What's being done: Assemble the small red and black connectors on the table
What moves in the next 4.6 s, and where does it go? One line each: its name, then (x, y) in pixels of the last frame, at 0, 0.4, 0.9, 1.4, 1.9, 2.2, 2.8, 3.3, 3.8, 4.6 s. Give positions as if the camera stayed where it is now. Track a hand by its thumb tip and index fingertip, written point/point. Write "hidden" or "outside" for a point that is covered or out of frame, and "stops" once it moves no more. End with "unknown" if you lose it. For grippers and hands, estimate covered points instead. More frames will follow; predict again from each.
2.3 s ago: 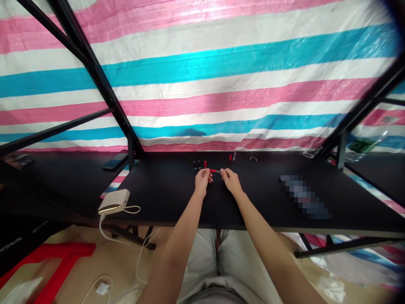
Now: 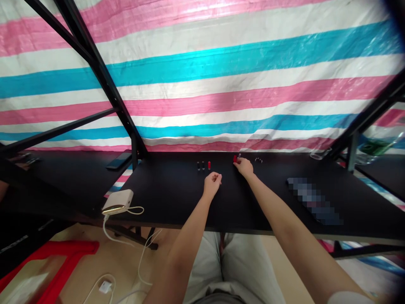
red connector cap: (209, 165) (209, 165) (209, 165) (209, 165) (214, 166) (216, 166) (217, 170) stops
gray connector body: (209, 169) (209, 169) (209, 169) (213, 169) (217, 169) (219, 169) (222, 171) stops
left hand: (222, 175)/(221, 179) (222, 176)/(221, 180) (222, 176)/(221, 180) (218, 174)/(217, 168) (214, 169)/(209, 157) (215, 164)/(217, 165) (219, 172)/(219, 170) stops
right hand: (235, 163)/(236, 163) (237, 165)/(237, 164) (238, 165)/(239, 163) (233, 164)/(233, 166) (234, 169)/(232, 168) (230, 171)/(229, 169) (227, 173)/(224, 176) (225, 174)/(224, 174) (223, 175)/(221, 174) (227, 176)/(228, 176)

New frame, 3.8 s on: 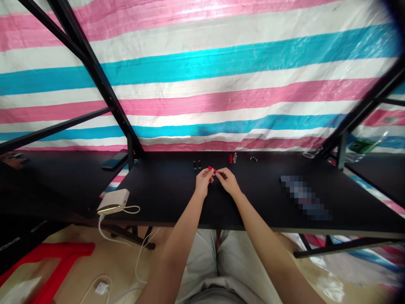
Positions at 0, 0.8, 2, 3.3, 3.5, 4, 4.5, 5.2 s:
red connector cap: (211, 169) (211, 169) (217, 171) (232, 164) stops
gray connector body: (216, 171) (218, 172) (236, 163) stops
black connector cap: (199, 163) (199, 163) (199, 163) (199, 163) (199, 163) (207, 167) (216, 171) (217, 172)
gray connector body: (199, 167) (199, 167) (199, 167) (199, 167) (199, 167) (210, 169) (221, 171) (222, 172)
left hand: (213, 170)/(213, 170) (214, 170)/(213, 171) (221, 174)/(219, 173) (232, 168)/(229, 165) (222, 169)/(219, 160) (204, 167)/(201, 159) (215, 170)/(215, 169) (217, 173)/(218, 171)
right hand: (218, 174)/(216, 173) (222, 175)/(223, 175) (235, 166)/(237, 165) (243, 167)/(242, 164) (242, 167)/(240, 165) (238, 169)/(237, 166) (226, 171)/(223, 170) (224, 173)/(223, 176)

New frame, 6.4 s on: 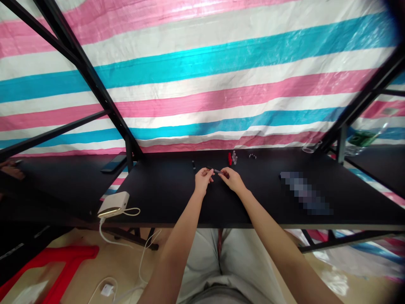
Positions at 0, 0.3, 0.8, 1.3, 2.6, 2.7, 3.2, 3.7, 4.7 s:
black connector cap: (211, 171) (209, 171) (224, 166) (230, 164) stops
gray connector body: (218, 172) (222, 168) (237, 167) (237, 164) stops
black connector cap: (193, 163) (193, 163) (193, 163) (193, 163) (190, 163) (192, 163) (212, 168) (210, 168) (210, 171)
gray connector body: (194, 167) (194, 167) (194, 167) (194, 167) (193, 166) (196, 165) (216, 171) (216, 171) (226, 167)
left hand: (214, 170)/(212, 171) (212, 169)/(210, 171) (226, 169)/(225, 169) (232, 166)/(230, 166) (200, 166)/(193, 163) (200, 166)/(196, 164) (216, 171)/(215, 171) stops
right hand: (221, 175)/(221, 174) (227, 171)/(227, 171) (238, 169)/(239, 170) (237, 166)/(237, 167) (233, 168)/(234, 166) (232, 168)/(232, 166) (221, 173)/(218, 174) (219, 173)/(218, 175) (227, 172)/(227, 171)

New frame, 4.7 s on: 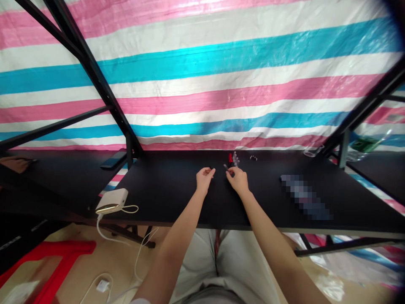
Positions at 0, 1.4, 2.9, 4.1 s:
black connector cap: (211, 171) (226, 169) (221, 170) (219, 168)
gray connector body: (227, 168) (239, 170) (225, 174) (223, 172)
left hand: (216, 170)/(213, 170) (229, 171)/(229, 169) (219, 173)/(221, 166) (219, 175)/(218, 163)
right hand: (228, 173)/(228, 172) (239, 171)/(239, 172) (226, 175)/(228, 177) (224, 173)/(224, 175)

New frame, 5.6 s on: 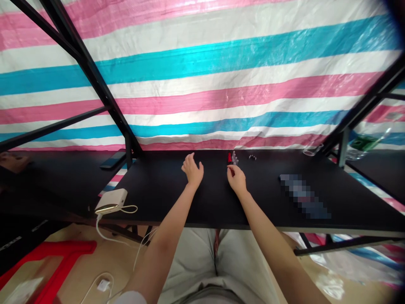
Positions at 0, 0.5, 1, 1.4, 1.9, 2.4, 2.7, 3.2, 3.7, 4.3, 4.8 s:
black connector cap: hidden (230, 164) (215, 169) (210, 172) (211, 168) (212, 167) (217, 167) (219, 167) (216, 164) (195, 163) (195, 163)
gray connector body: (236, 164) (236, 164) (236, 165) (234, 167) (220, 167) (219, 167) (222, 168) (223, 169) (218, 169) (196, 168) (195, 169)
left hand: (200, 164)/(194, 154) (229, 169)/(232, 160) (218, 170)/(217, 168) (213, 171)/(212, 170) (210, 168)/(209, 167) (210, 169)/(208, 164) (218, 176)/(216, 163) (219, 179)/(218, 163) (211, 172)/(212, 163) (188, 171)/(187, 167) (189, 171)/(189, 166)
right hand: (229, 170)/(227, 167) (239, 167)/(238, 165) (232, 173)/(232, 169) (230, 173)/(230, 168) (225, 171)/(224, 170) (226, 171)/(223, 169) (225, 171)/(224, 167) (225, 171)/(225, 166) (217, 171)/(218, 170) (196, 168)/(198, 168) (199, 168)/(200, 164)

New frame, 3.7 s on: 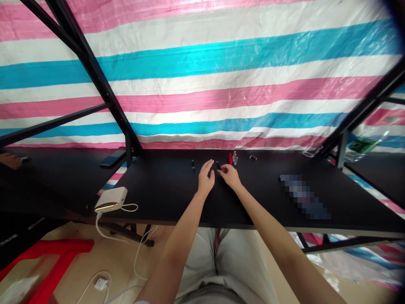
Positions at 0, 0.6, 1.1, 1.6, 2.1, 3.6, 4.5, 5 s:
red connector cap: (231, 161) (231, 161) (231, 161) (231, 161) (228, 163) (212, 165) (216, 165) (205, 163)
gray connector body: (235, 161) (235, 161) (235, 161) (235, 161) (235, 163) (219, 166) (219, 168) (206, 168)
black connector cap: (218, 164) (197, 162) stops
gray connector body: (220, 168) (197, 167) stops
left hand: (212, 172)/(214, 162) (190, 170)/(189, 166) (191, 170)/(190, 165) (227, 172)/(230, 160) (227, 164)/(229, 162) (209, 167)/(208, 165) (209, 171)/(211, 162) (195, 171)/(194, 165)
right hand: (219, 170)/(220, 169) (197, 168)/(199, 168) (201, 167)/(201, 163) (237, 163)/(236, 163) (233, 169)/(234, 165) (222, 171)/(219, 168) (218, 170)/(217, 168) (204, 168)/(205, 168)

